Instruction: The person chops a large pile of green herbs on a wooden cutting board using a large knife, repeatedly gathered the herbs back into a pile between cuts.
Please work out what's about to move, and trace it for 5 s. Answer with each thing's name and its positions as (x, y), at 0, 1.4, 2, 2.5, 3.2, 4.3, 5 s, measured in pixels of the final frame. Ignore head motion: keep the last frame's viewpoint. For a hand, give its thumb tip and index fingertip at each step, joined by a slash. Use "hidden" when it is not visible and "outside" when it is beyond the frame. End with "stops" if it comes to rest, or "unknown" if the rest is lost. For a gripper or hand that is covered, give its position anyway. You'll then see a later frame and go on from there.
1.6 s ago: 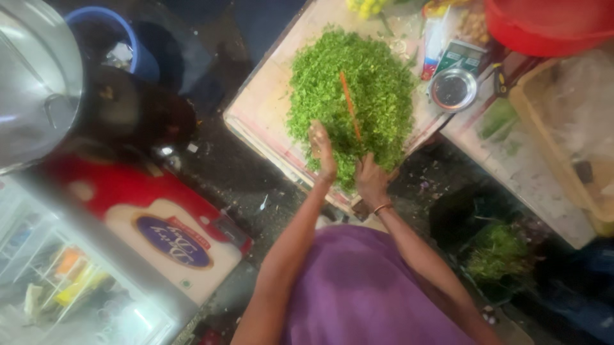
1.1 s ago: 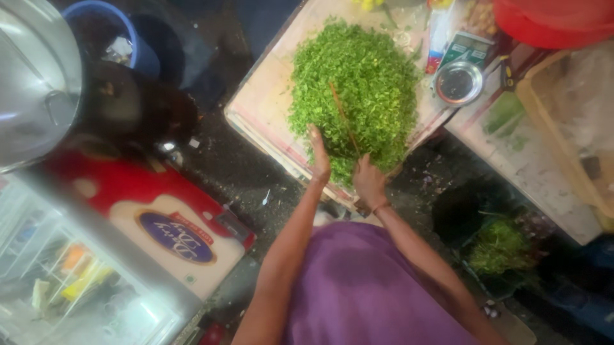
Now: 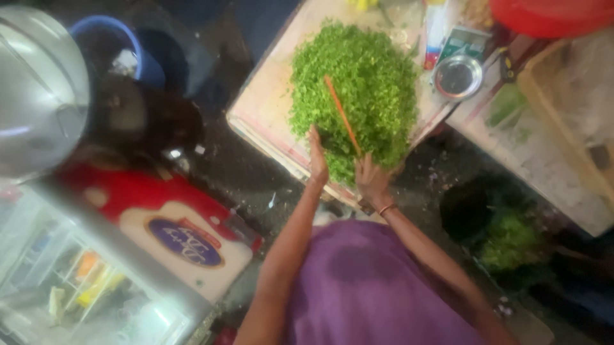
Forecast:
long orange-red knife: (345, 120) (361, 122) (370, 127) (388, 118) (404, 114) (355, 129) (389, 124)
pile of chopped green herbs: (353, 96) (353, 96) (353, 96) (364, 105) (367, 102) (354, 111) (354, 111)
left hand: (310, 137)/(311, 125) (326, 128)/(331, 122) (333, 125)/(327, 120) (340, 117)/(329, 110) (365, 129)/(363, 119) (327, 135)/(324, 128) (336, 141)/(332, 136)
right hand: (355, 167)/(362, 162) (368, 161)/(376, 156) (384, 162)/(389, 163) (386, 163)/(392, 166) (395, 160)/(400, 159) (366, 166)/(372, 163) (385, 165)/(391, 169)

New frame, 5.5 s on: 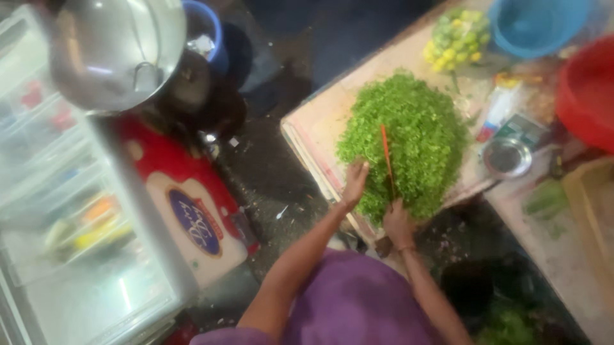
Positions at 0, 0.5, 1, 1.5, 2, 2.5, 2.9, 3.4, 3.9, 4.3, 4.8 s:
long orange-red knife: (390, 168) (370, 156) (391, 149) (383, 159) (415, 152) (418, 161) (419, 152) (409, 161) (430, 150) (446, 155) (461, 151)
left hand: (367, 167)/(364, 160) (336, 161)/(340, 158) (347, 164)/(345, 155) (348, 163)/(345, 154) (346, 165)/(342, 156) (345, 165)/(340, 156) (343, 162)/(339, 154) (346, 167)/(341, 157) (340, 158)/(343, 163) (346, 166)/(345, 171) (342, 168)/(348, 173)
right hand: (389, 200)/(398, 200) (372, 198)/(384, 191) (389, 191)/(399, 187) (386, 194)/(392, 198) (405, 195)/(411, 197) (412, 194)/(419, 193) (408, 194)/(416, 193) (402, 197)/(407, 203) (411, 188)/(419, 190) (419, 185)/(423, 193) (432, 184)/(429, 185)

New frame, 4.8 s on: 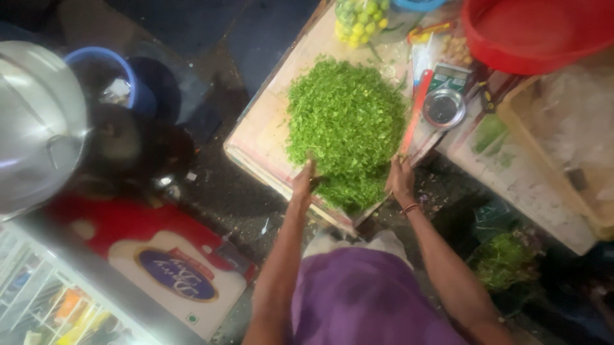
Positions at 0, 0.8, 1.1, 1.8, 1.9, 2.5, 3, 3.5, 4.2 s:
long orange-red knife: (414, 117) (402, 112) (362, 116) (339, 108) (317, 126) (411, 91) outside outside (503, 84)
pile of chopped green herbs: (346, 128) (346, 128) (346, 128) (346, 128) (346, 128) (346, 128) (346, 128) (346, 128) (439, 49)
brown wooden block: hidden (334, 169) (317, 145) (295, 116) (296, 109) (368, 119) outside outside outside
left hand: (307, 161)/(314, 164) (306, 147)/(299, 146) (316, 137)/(273, 137) (294, 112)/(242, 110) (300, 110)/(246, 106) (318, 121)/(269, 112) (597, 46)/(552, 32) (603, 46)/(571, 38) (414, 139)/(385, 141)
right hand: (396, 155)/(393, 156) (387, 151)/(382, 155) (366, 160)/(366, 166) (363, 148)/(357, 165) (345, 162)/(346, 175) (431, 139)/(436, 167) outside (597, 197)/(571, 208) (500, 139)/(495, 141)

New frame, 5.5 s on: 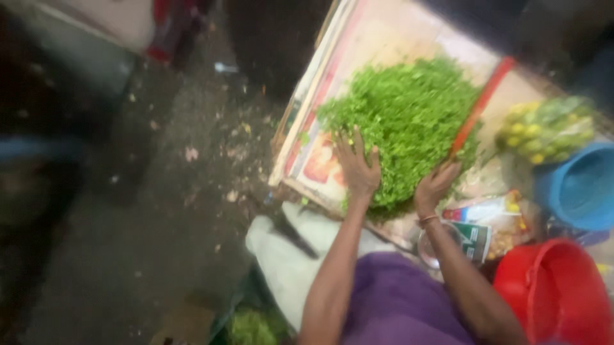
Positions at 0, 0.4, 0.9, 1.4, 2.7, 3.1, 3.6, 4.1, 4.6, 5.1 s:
long orange-red knife: (477, 113) (413, 67) hidden hidden (389, 41) (404, 49) (427, 61) (409, 65) (392, 70) (376, 73)
pile of chopped green herbs: (403, 129) (381, 113) (385, 85) (382, 96) (372, 88) (382, 93) (380, 97) (391, 80) (384, 85) (385, 85)
left hand: (375, 145)/(354, 124) (351, 118)/(329, 103) (346, 133)/(323, 125) (331, 117)/(312, 115) (302, 100)/(295, 101) (315, 89)/(298, 83) (345, 85)/(321, 79) (393, 58)/(383, 46) (318, 113)/(304, 109) (329, 116)/(316, 108)
right hand: (436, 165)/(457, 159) (405, 132)/(414, 123) (403, 118)/(410, 111) (396, 127)/(404, 117) (402, 111)/(406, 110) (411, 122)/(417, 120) (426, 110)/(433, 108) (416, 115)/(425, 112) (407, 115)/(419, 102) (396, 124)/(402, 121)

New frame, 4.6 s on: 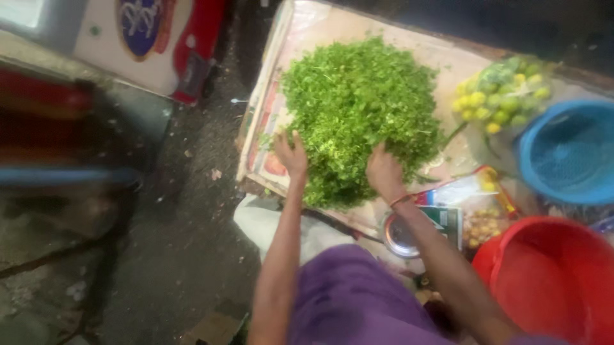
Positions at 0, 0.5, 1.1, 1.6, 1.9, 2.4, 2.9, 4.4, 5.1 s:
long orange-red knife: (363, 103) (349, 105) (353, 86) (350, 91) (349, 94) (359, 110) hidden (363, 93) (348, 104)
left hand: (297, 134)/(286, 129) (307, 138)/(298, 129) (298, 137)/(291, 128) (288, 141)/(286, 128) (291, 140)/(288, 128) (312, 176)/(292, 181) (311, 145)/(306, 149) (294, 136)/(289, 127) (291, 136)/(288, 127)
right hand: (375, 147)/(388, 135) (364, 154)/(371, 151) (362, 153)/(372, 149) (349, 162)/(359, 151) (361, 157)/(372, 149) (365, 146)/(374, 143) (375, 147)/(385, 144) (373, 146)/(381, 147) (362, 145)/(371, 144)

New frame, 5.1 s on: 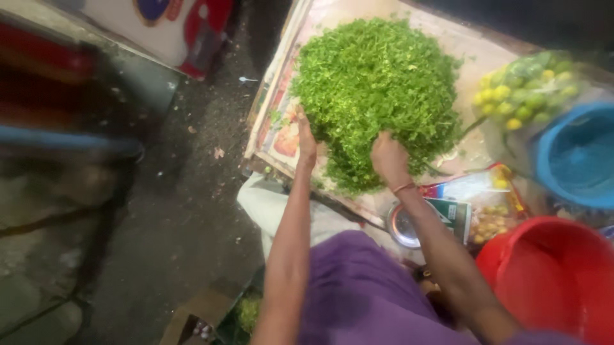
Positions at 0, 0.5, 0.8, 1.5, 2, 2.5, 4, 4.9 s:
long orange-red knife: (368, 88) (356, 96) (357, 98) (360, 103) (361, 107) (381, 76) (393, 100) (359, 88)
right hand: (378, 132)/(387, 132) (372, 144)/(380, 143) (374, 138)/(385, 134) (358, 149)/(365, 148) (370, 144)/(380, 144) (387, 136)/(395, 135) (390, 134)/(402, 129) (371, 143)/(378, 145)

